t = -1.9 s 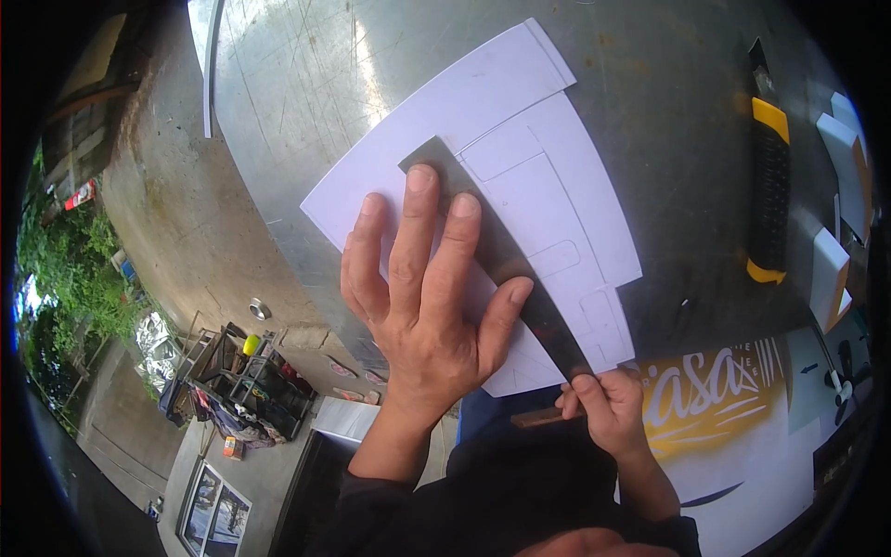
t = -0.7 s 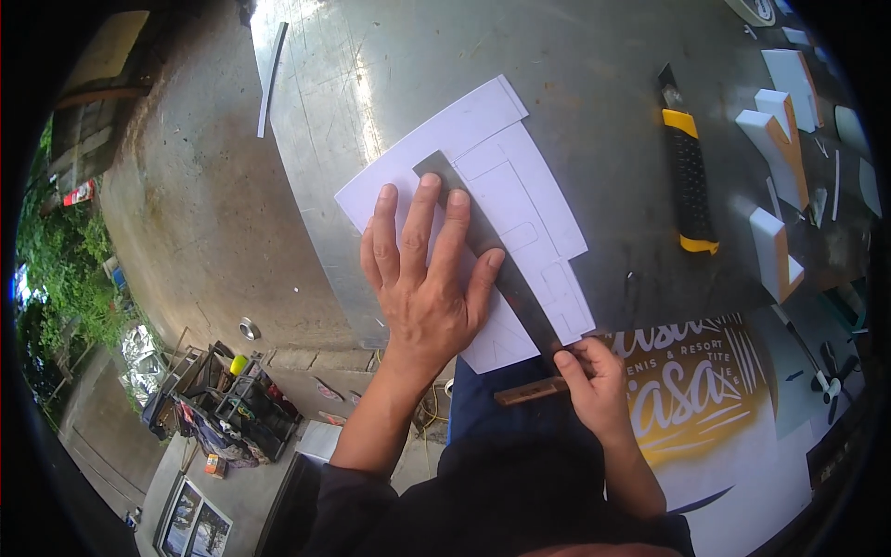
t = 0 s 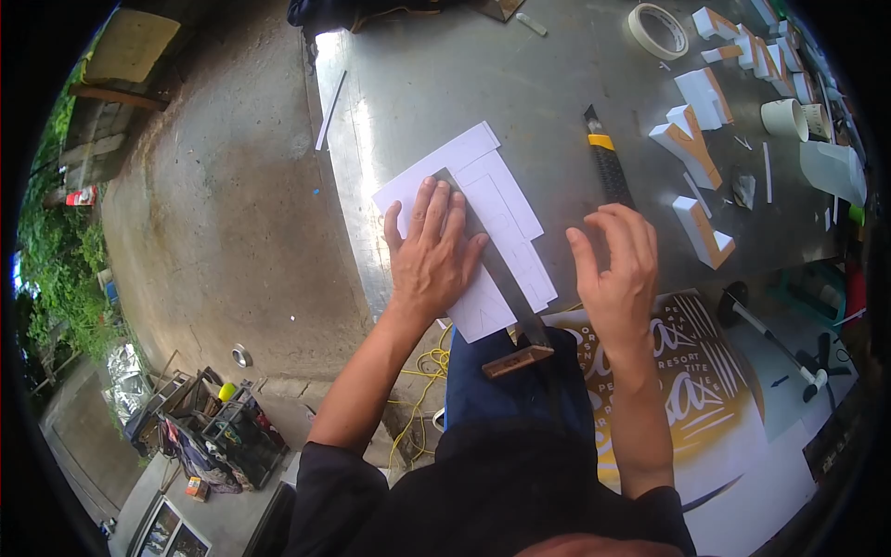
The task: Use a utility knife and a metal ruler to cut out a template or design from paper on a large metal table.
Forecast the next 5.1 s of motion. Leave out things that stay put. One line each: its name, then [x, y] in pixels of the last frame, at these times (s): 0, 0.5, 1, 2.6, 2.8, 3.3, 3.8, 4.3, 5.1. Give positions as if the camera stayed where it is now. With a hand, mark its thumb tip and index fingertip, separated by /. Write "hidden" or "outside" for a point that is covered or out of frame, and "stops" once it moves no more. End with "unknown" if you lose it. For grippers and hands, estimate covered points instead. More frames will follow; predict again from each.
metal try square ruler: [498, 270] [495, 266] [491, 261] [478, 248] stops
yellow and black utility knife: [608, 167] [609, 170] [549, 229] [484, 224] [484, 224] [483, 223] [479, 222] [480, 223] [497, 256]
left hand: [479, 236]/[456, 196] [482, 243]/[459, 202] [478, 253]/[458, 202] stops
right hand: [575, 236]/[594, 221] [608, 192]/[628, 159] [557, 272]/[567, 221] [501, 272]/[485, 223] [498, 273]/[486, 225] [496, 272]/[483, 225] [504, 280]/[484, 225] [504, 282]/[482, 227] [518, 314]/[498, 256]

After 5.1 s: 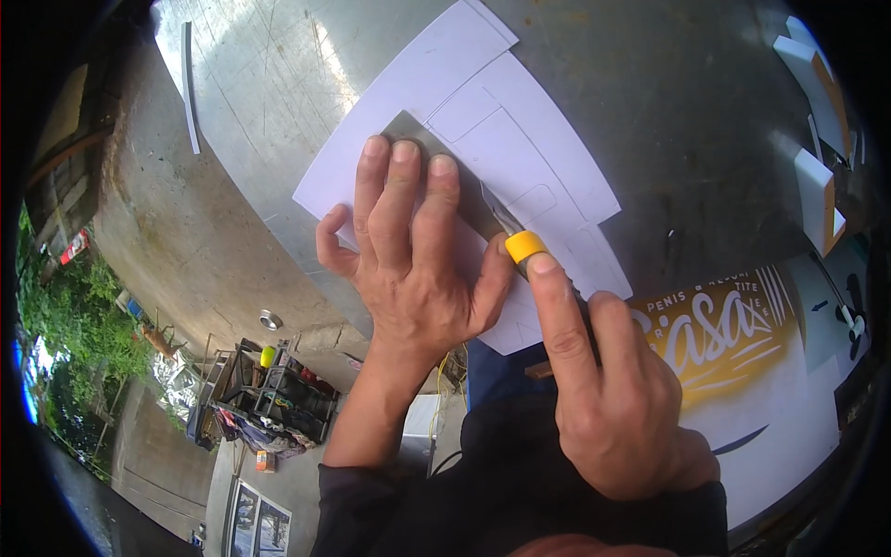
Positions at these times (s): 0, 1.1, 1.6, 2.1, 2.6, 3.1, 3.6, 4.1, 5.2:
metal try square ruler: [491, 226] [495, 225] [495, 228] [513, 228] [509, 222] [500, 223] [492, 219] [496, 224] [506, 224]
yellow and black utility knife: [542, 270] [559, 286] [560, 286] [575, 307] [515, 199] [504, 201] [504, 205] [524, 229] [560, 273]
right hand: [577, 340]/[543, 262] [582, 351]/[556, 277] [585, 350]/[557, 279] [590, 361]/[573, 295] [568, 274]/[519, 189] [554, 274]/[502, 191] [556, 298]/[499, 197] [573, 313]/[525, 218] [587, 344]/[558, 262]

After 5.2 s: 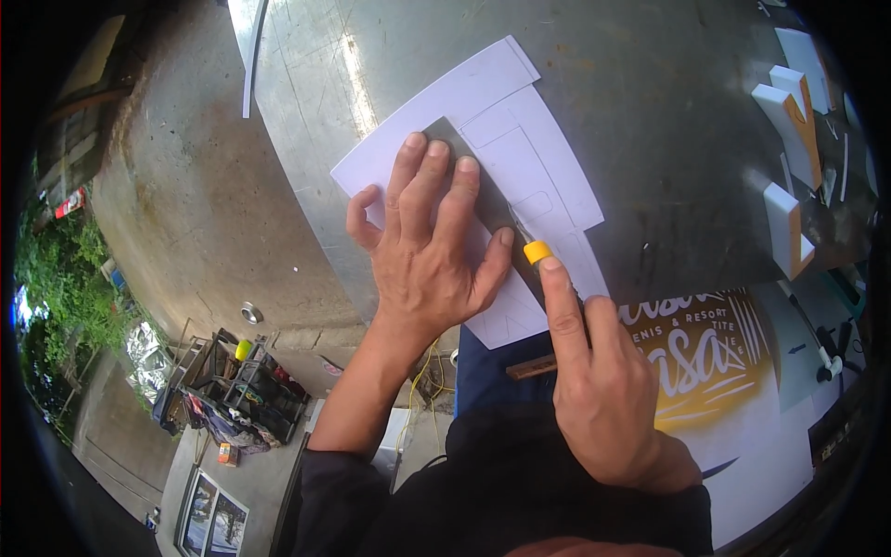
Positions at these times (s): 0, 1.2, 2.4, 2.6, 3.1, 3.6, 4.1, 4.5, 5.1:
yellow and black utility knife: [548, 272] [514, 203] [533, 246] [543, 265] [551, 267] [521, 197] [514, 196] [516, 197] [508, 196]
right hand: [567, 340]/[549, 259] [550, 268]/[514, 193] [554, 320]/[535, 234] [571, 336]/[545, 254] [564, 344]/[555, 258] [562, 266]/[525, 186] [552, 265]/[510, 181] [547, 268]/[510, 186] [545, 265]/[506, 185]

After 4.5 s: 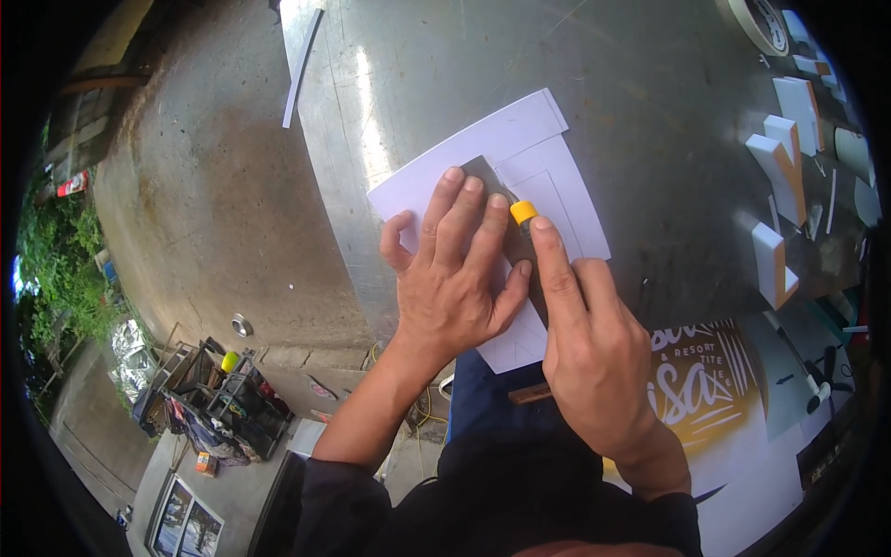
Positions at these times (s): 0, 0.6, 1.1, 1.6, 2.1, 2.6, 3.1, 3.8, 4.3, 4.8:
metal try square ruler: [520, 255] [516, 254] [514, 253] [520, 256] [517, 255] [523, 273] [540, 287] [627, 255] [685, 284] [671, 294]
white paper template sheet: [507, 223] [507, 223] [507, 223] [507, 223] [507, 223] [507, 223] [507, 223] [510, 234] [526, 212] [529, 221]
yellow and black utility knife: [536, 231] [530, 230] [536, 248] [559, 297] [556, 298] [554, 288] [639, 340] [671, 351] [696, 377] [688, 369]
right hand: [558, 296]/[534, 221] [556, 293]/[530, 220] [563, 321]/[537, 238] [587, 364]/[563, 287] [564, 362]/[559, 285] [568, 351]/[572, 275] [603, 367]/[629, 352] [635, 366]/[646, 361] [665, 388]/[674, 381] [661, 385]/[668, 379]

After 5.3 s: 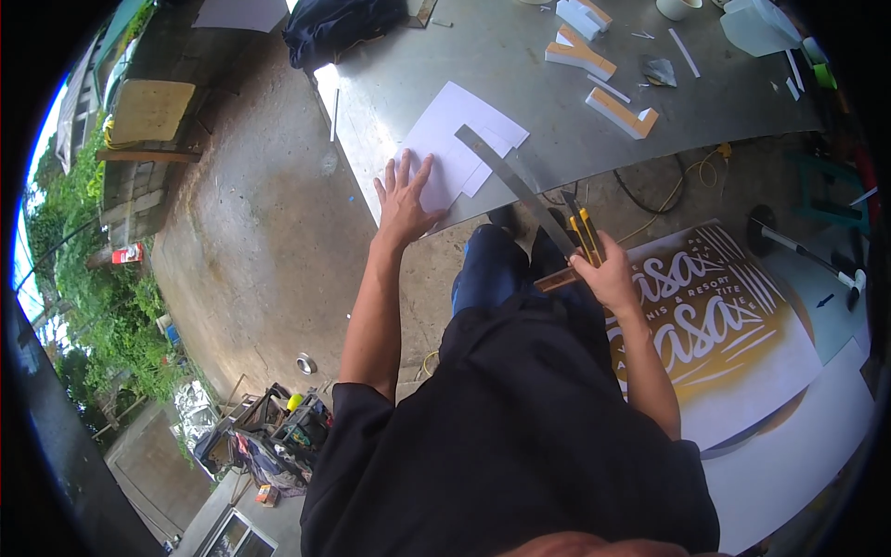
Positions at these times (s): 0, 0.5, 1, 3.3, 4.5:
metal try square ruler: [525, 195] [493, 203] [485, 193] [489, 201] [492, 203]
yellow and black utility knife: [585, 233] [558, 236] [558, 237] [578, 246] [584, 243]
left hand: [443, 213]/[430, 157] [470, 193]/[436, 165] [479, 183]/[445, 152] [480, 188]/[455, 164] [476, 188]/[453, 162]
right hand: [575, 254]/[585, 249] [551, 255]/[559, 248] [545, 257]/[549, 248] [561, 268]/[565, 257] [564, 264]/[569, 254]

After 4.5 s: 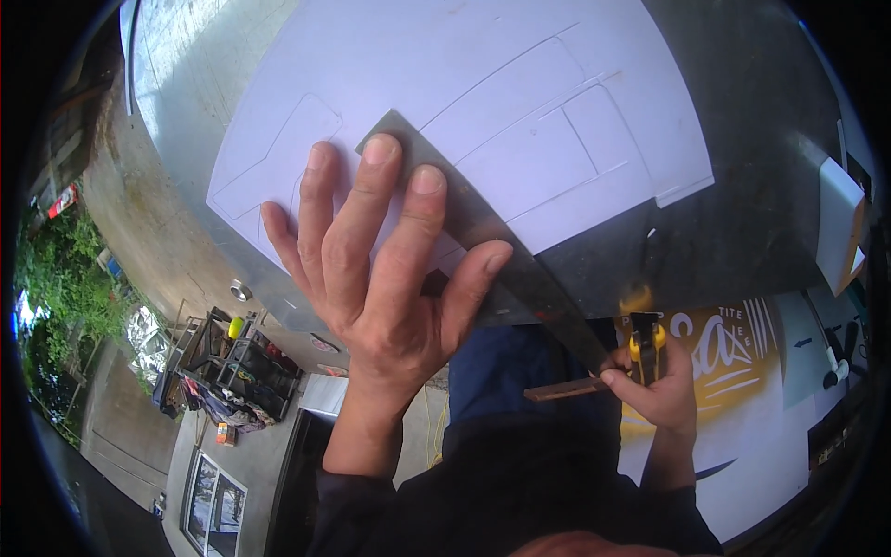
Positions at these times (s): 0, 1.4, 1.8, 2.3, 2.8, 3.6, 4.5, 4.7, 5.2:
yellow and black utility knife: [646, 348] [642, 351] [642, 349] [642, 351] [654, 350] [664, 339] [560, 259] [551, 260] [554, 263]
right hand: [605, 375]/[616, 354] [603, 374]/[614, 356] [604, 373]/[615, 357] [604, 374]/[613, 357] [607, 375]/[621, 355] [618, 368]/[633, 337] [592, 319]/[562, 246] [591, 320]/[549, 249] [594, 325]/[550, 251]

